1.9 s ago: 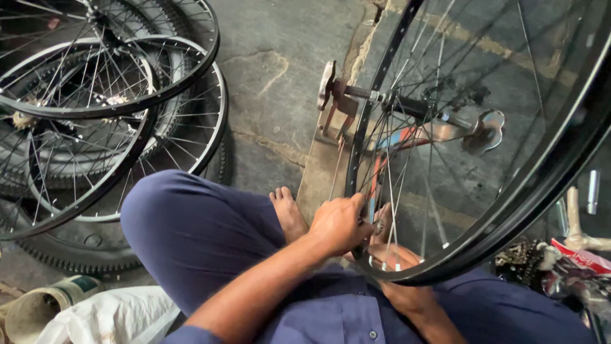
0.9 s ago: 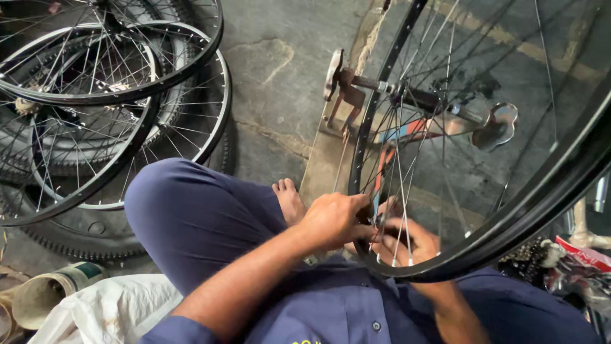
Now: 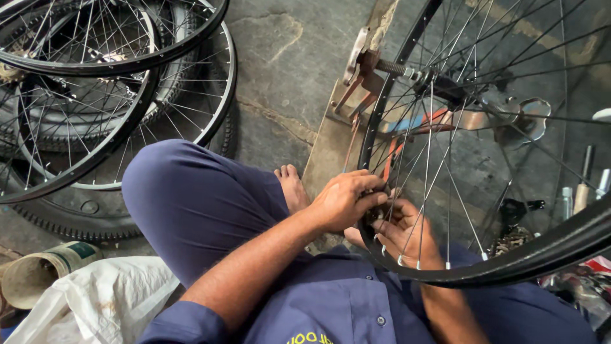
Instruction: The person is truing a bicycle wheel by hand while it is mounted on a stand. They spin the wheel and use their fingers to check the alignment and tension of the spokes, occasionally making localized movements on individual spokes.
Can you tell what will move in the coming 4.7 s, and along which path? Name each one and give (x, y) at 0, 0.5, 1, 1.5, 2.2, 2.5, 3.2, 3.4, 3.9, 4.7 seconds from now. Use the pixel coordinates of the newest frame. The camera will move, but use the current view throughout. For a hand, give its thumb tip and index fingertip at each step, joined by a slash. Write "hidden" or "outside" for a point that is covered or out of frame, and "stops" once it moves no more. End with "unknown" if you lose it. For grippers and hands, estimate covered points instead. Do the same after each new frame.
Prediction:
black-rimmed spoked bicycle wheel: (468, 113) (469, 111) (467, 114) (473, 112) (479, 106) (490, 118) (473, 119) (492, 121) (478, 123) (478, 119)
round metal spoke wrench: (382, 209) (384, 215) (393, 238) (380, 215) (378, 219) (397, 217) (376, 195) (396, 188) (408, 201) (387, 207)
left hand: (383, 199)/(382, 188) (394, 208)/(373, 205) (391, 255)/(405, 244) (379, 222)/(378, 200) (393, 227)/(377, 218) (389, 233)/(390, 220) (373, 194)/(371, 176) (405, 225)/(400, 211) (362, 248)/(372, 225) (377, 202)/(376, 188)
right hand: (376, 225)/(377, 204) (381, 238)/(381, 225) (391, 272)/(396, 259) (388, 266)/(395, 256) (398, 263)/(401, 254) (397, 272)/(404, 259) (374, 197)/(377, 186) (383, 207)/(392, 188) (414, 201)/(413, 194) (390, 209)/(387, 195)

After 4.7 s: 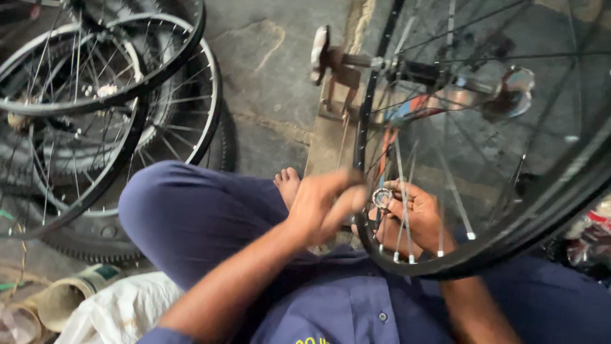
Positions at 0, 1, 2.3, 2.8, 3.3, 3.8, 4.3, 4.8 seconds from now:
black-rimmed spoked bicycle wheel: (453, 97) (452, 95) (448, 94) (451, 94) (445, 91) (441, 88) (445, 96) (452, 90)
round metal spoke wrench: (383, 198) (381, 197) (371, 215) (377, 202) (373, 193) (385, 225) (370, 212) (372, 197)
left hand: (362, 196)/(362, 182) (385, 182)/(378, 149) (388, 193)/(376, 160) (385, 189)/(375, 158) (382, 190)/(373, 160) (392, 195)/(384, 162) (381, 184)/(373, 151) (385, 181)/(370, 140)
right hand: (386, 200)/(381, 186) (379, 203)/(381, 193) (376, 215)/(374, 205) (355, 209)/(357, 188) (354, 203)/(363, 192) (398, 227)/(377, 207) (370, 222)/(372, 201) (349, 227)/(360, 190)

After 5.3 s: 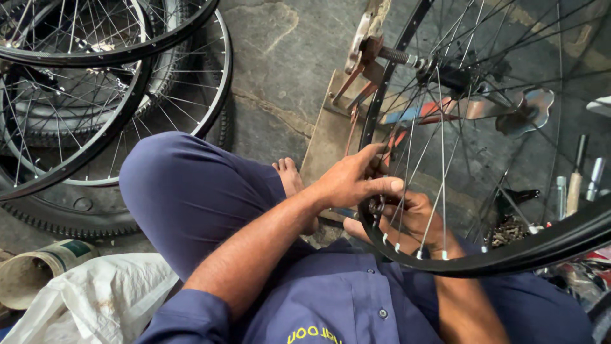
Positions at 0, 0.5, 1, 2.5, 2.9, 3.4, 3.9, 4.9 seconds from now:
round metal spoke wrench: (377, 204) (385, 202) (386, 229) (378, 210) (381, 199) (387, 224) (393, 231) (380, 204)
left hand: (399, 186)/(389, 147) (397, 190)/(384, 145) (410, 201)/(395, 164) (396, 191)/(387, 154) (385, 177)/(387, 167) (387, 217)/(385, 199) (384, 229)/(398, 226) (380, 212)/(370, 188)
right hand: (387, 211)/(378, 198) (358, 227)/(377, 211) (388, 228)/(380, 211) (374, 220)/(375, 205) (380, 207)/(385, 185) (380, 231)/(385, 219) (391, 263)/(393, 253) (387, 213)/(384, 194)

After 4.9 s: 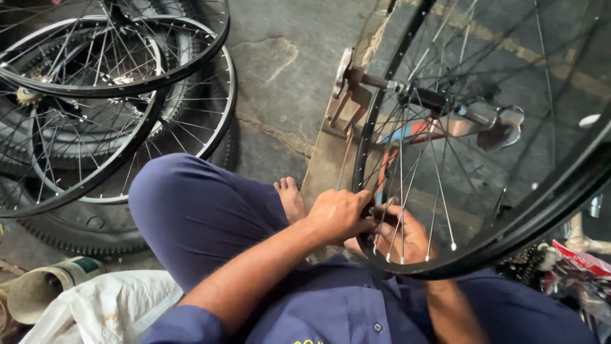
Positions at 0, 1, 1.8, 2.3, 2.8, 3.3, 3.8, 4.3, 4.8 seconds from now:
black-rimmed spoked bicycle wheel: (456, 115) (448, 121) (449, 122) (450, 118) (453, 118) (451, 120) (454, 115) (475, 126) (462, 128)
round metal spoke wrench: (372, 216) (373, 213) (371, 212) (374, 231) (372, 206) (371, 209) (368, 212) (384, 194) (405, 201)
left hand: (372, 224)/(363, 202) (380, 202)/(374, 170) (379, 202)/(374, 168) (385, 210)/(381, 180) (369, 190)/(372, 181) (369, 192)/(372, 181) (369, 216)/(364, 197) (395, 210)/(388, 196) (354, 242)/(364, 220)
right hand: (379, 225)/(376, 207) (352, 235)/(363, 215) (344, 241)/(361, 222) (366, 235)/(362, 213) (372, 205)/(370, 198) (368, 217)/(368, 203) (371, 223)/(375, 200) (381, 201)/(381, 192) (407, 204)/(407, 194)

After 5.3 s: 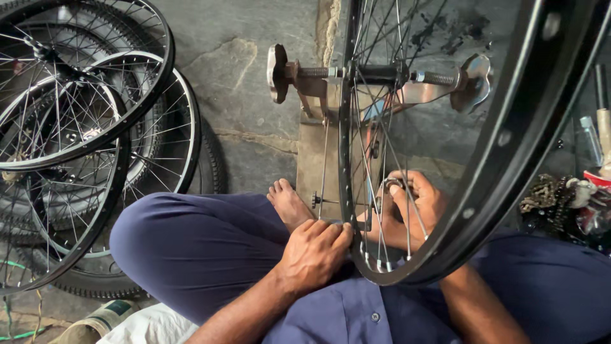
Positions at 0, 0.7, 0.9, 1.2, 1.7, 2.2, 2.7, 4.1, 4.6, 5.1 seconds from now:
black-rimmed spoked bicycle wheel: (425, 99) (410, 95) (411, 94) (405, 95) (405, 95) (411, 94) (409, 93) (413, 92) (405, 92) (412, 91)
round metal spoke wrench: (393, 187) (369, 216) (367, 211) (363, 212) (368, 213) (363, 208) (369, 202) (363, 209) (356, 223) (358, 198)
left hand: (348, 253)/(351, 227) (360, 211)/(350, 186) (367, 189)/(349, 155) (363, 192)/(348, 154) (365, 194)/(349, 158) (362, 193)/(347, 157) (358, 183)/(348, 157) (360, 191)/(350, 160) (365, 200)/(353, 168) (362, 192)/(350, 162)
right hand: (395, 193)/(394, 182) (378, 212)/(367, 197) (375, 219)/(368, 200) (368, 214)/(362, 197) (380, 219)/(363, 207) (342, 230)/(350, 216) (370, 201)/(366, 188) (335, 239)/(344, 216) (365, 218)/(353, 199) (341, 235)/(352, 205)

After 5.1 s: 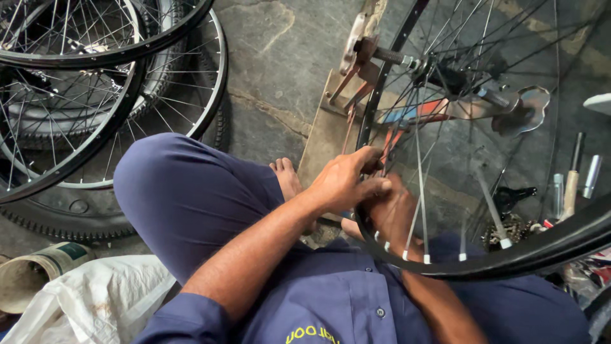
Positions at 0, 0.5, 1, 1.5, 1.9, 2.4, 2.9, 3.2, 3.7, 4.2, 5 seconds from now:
round metal spoke wrench: (377, 191) (382, 220) (380, 197) (379, 199) (378, 202) (377, 205) (385, 207) (383, 202) stops
left hand: (390, 186)/(380, 155) (398, 197)/(390, 160) (377, 182)/(380, 168) (379, 187)/(383, 174) (378, 186)/(384, 174) (374, 213)/(381, 198) (376, 214)/(370, 193) (380, 204)/(384, 199) (374, 201)/(372, 187) (374, 211)/(378, 193) (374, 212)/(380, 185)
right hand: (351, 224)/(370, 197) (386, 228)/(374, 204) (383, 206)/(385, 183) (374, 214)/(382, 195) (365, 218)/(378, 199) (380, 226)/(386, 211) (373, 252)/(382, 246) (381, 259)/(395, 247) (387, 258)/(394, 247) stops

